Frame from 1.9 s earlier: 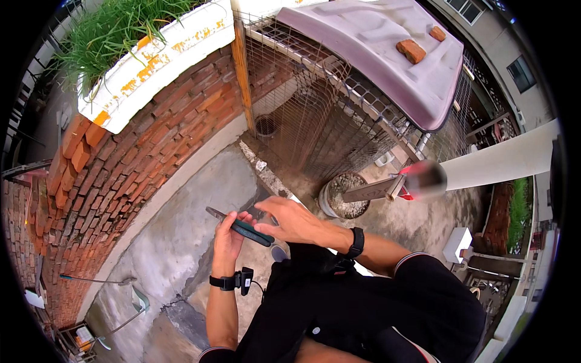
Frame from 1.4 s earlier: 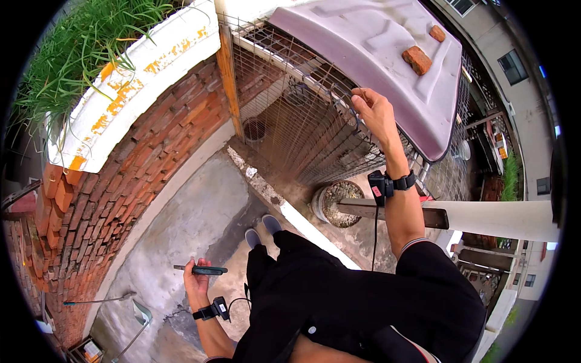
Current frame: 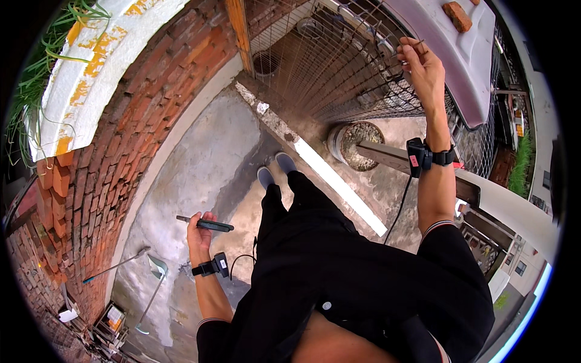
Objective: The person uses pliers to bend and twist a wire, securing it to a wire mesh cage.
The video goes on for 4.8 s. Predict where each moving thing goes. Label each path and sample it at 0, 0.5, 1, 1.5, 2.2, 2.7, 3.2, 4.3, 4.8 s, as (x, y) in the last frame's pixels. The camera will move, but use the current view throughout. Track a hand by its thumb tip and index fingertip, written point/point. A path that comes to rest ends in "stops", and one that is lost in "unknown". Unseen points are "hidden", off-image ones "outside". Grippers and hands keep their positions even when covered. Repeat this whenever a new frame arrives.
green-handled pliers: (206, 223) (207, 226) (206, 242) (212, 239) (213, 238) (215, 237) (215, 238) (220, 245) (214, 242)
left hand: (197, 213)/(199, 214) (199, 215)/(201, 216) (197, 232)/(199, 233) (204, 230)/(206, 231) (206, 228)/(207, 230) (208, 229)/(210, 230) (210, 229)/(211, 230) (214, 238)/(216, 239) (210, 235)/(212, 235)
right hand: (407, 45)/(402, 40) (397, 80)/(400, 77) (349, 111)/(355, 98) (347, 110)/(353, 93) (348, 114)/(352, 97) (351, 115)/(354, 97) (351, 115)/(355, 95) (356, 162)/(355, 156) (351, 176)/(350, 171)

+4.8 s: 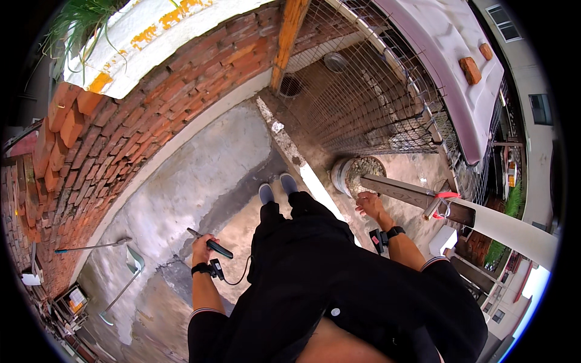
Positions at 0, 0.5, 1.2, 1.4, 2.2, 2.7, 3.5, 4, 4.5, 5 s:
green-handled pliers: (211, 243) (237, 176) (388, 154) (452, 148) (478, 132) stops
left hand: (209, 235)/(209, 236) (244, 169)/(238, 165) (388, 165)/(379, 148) (357, 158)/(352, 149) (219, 175)/(220, 172) (213, 174)/(214, 172) (334, 99)/(331, 96) (411, 85)/(405, 82) (410, 74)/(401, 75) (413, 71)/(402, 73)
right hand: (358, 201)/(357, 196) (303, 191)/(310, 168) (378, 183)/(394, 152) (436, 163)/(449, 154) (474, 138)/(482, 138) (456, 96)/(453, 91) (412, 77)/(406, 75) (409, 75)/(406, 75) (411, 73)/(408, 69) (446, 73)/(423, 73)

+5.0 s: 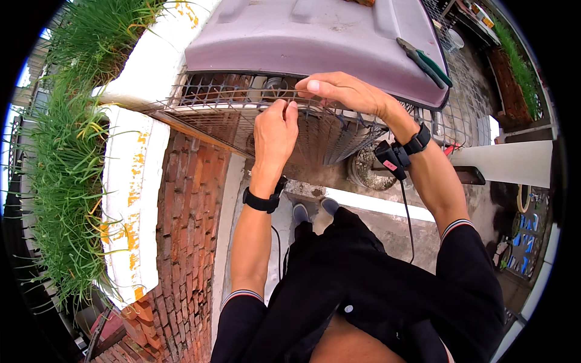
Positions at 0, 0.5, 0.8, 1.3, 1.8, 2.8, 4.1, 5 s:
green-handled pliers: (423, 62) (423, 62) (423, 62) (423, 62) (423, 62) (423, 62) (426, 40) (323, 199)
bent piece of rusty wire: (307, 103) (305, 107) (302, 104) (291, 104) (294, 104) (269, 156) (274, 186) (272, 197)
left hand: (293, 104)/(288, 116) (291, 103)/(289, 106) (291, 103)/(289, 105) (270, 107)/(270, 110) (272, 97)/(271, 101) (248, 145)/(253, 149) (240, 177)/(249, 187) (238, 192)/(249, 200)
right hand: (311, 82)/(303, 92) (311, 97)/(312, 98) (316, 92)/(316, 96) (318, 90)/(317, 97) (318, 91)/(319, 95) (295, 159)/(290, 148) (435, 64)/(427, 61) (326, 225)/(321, 208)

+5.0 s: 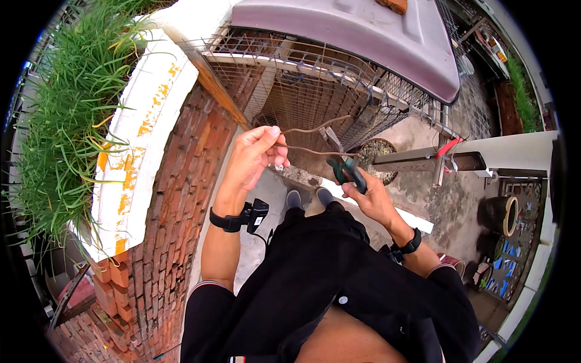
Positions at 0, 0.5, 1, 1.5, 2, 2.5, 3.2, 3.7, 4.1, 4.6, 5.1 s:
green-handled pliers: (343, 163) (343, 153) (350, 159) (359, 155) (358, 157) (339, 151) (347, 154) (413, 113) (432, 49) (422, 42) (424, 46)
bent piece of rusty wire: (307, 140) (312, 150) (320, 146) (331, 146) (337, 141) (320, 130) (329, 136) (307, 135) (306, 144) (311, 135) (346, 130)
left hand: (274, 129)/(282, 140) (281, 137)/(290, 151) (301, 147)/(309, 160) (312, 148)/(319, 162) (331, 152)/(330, 152) (326, 145)/(312, 149) (325, 145)/(330, 156) (293, 140)/(299, 154) (296, 150)/(303, 159) (302, 142)/(312, 147) (337, 129)/(348, 132)
right hand: (345, 186)/(342, 170) (354, 171)/(353, 141) (364, 176)/(363, 151) (361, 173)/(366, 148) (359, 176)/(365, 161) (347, 172)/(351, 161) (353, 171)/(353, 153) (400, 131)/(410, 122) (429, 60)/(444, 65) (427, 48)/(435, 45) (348, 153)/(351, 153)

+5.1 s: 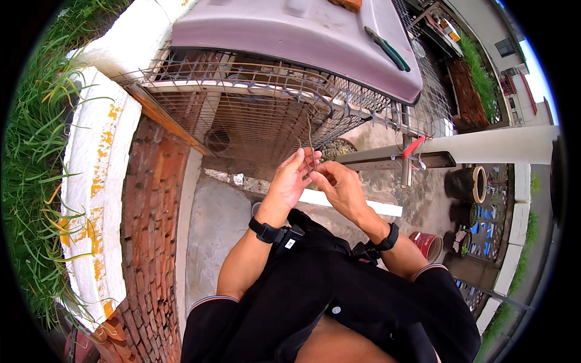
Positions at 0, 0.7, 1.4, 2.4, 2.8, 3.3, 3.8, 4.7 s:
bent piece of rusty wire: (309, 150) (325, 145) (321, 122) (311, 104) (307, 107) (323, 117) (309, 120) (311, 114)
left hand: (299, 149)/(310, 150) (310, 144)/(325, 146) (297, 140)/(309, 139) (262, 157)/(270, 153) (258, 161)/(266, 158) (254, 162)/(262, 159) (256, 162)/(263, 159) (251, 155)/(259, 152)
right hand: (314, 176)/(317, 173) (331, 159)/(333, 165) (332, 123)/(336, 131) (313, 97)/(314, 108) (315, 104)/(317, 106) (333, 121)/(338, 124) (323, 131)/(326, 137) (331, 126)/(335, 129)

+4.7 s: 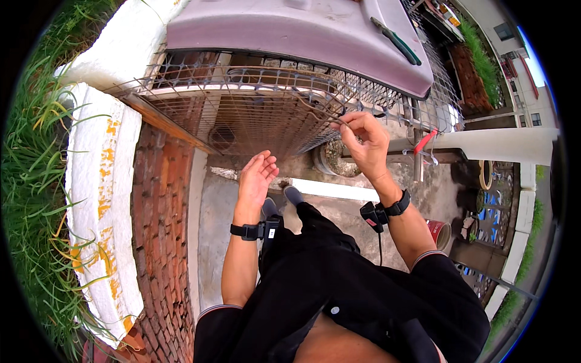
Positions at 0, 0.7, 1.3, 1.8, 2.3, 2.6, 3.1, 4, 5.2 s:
bent piece of rusty wire: (322, 115) (323, 123) (386, 128) (369, 111) (360, 100) (353, 104) (358, 101) (350, 105) (333, 106)
left hand: (260, 157)/(268, 154) (264, 162)/(271, 158) (265, 165)/(272, 161) (259, 171)/(264, 167) (285, 148)/(288, 145) (317, 129)/(319, 125) (319, 124)/(326, 128) stops
right hand: (344, 127)/(348, 130) (340, 137)/(346, 143) (412, 136)/(411, 142) (390, 108)/(389, 108) (377, 103)/(375, 96) (372, 114)/(371, 104) (380, 108)/(379, 100) (368, 113)/(371, 105) (339, 116)/(347, 108)

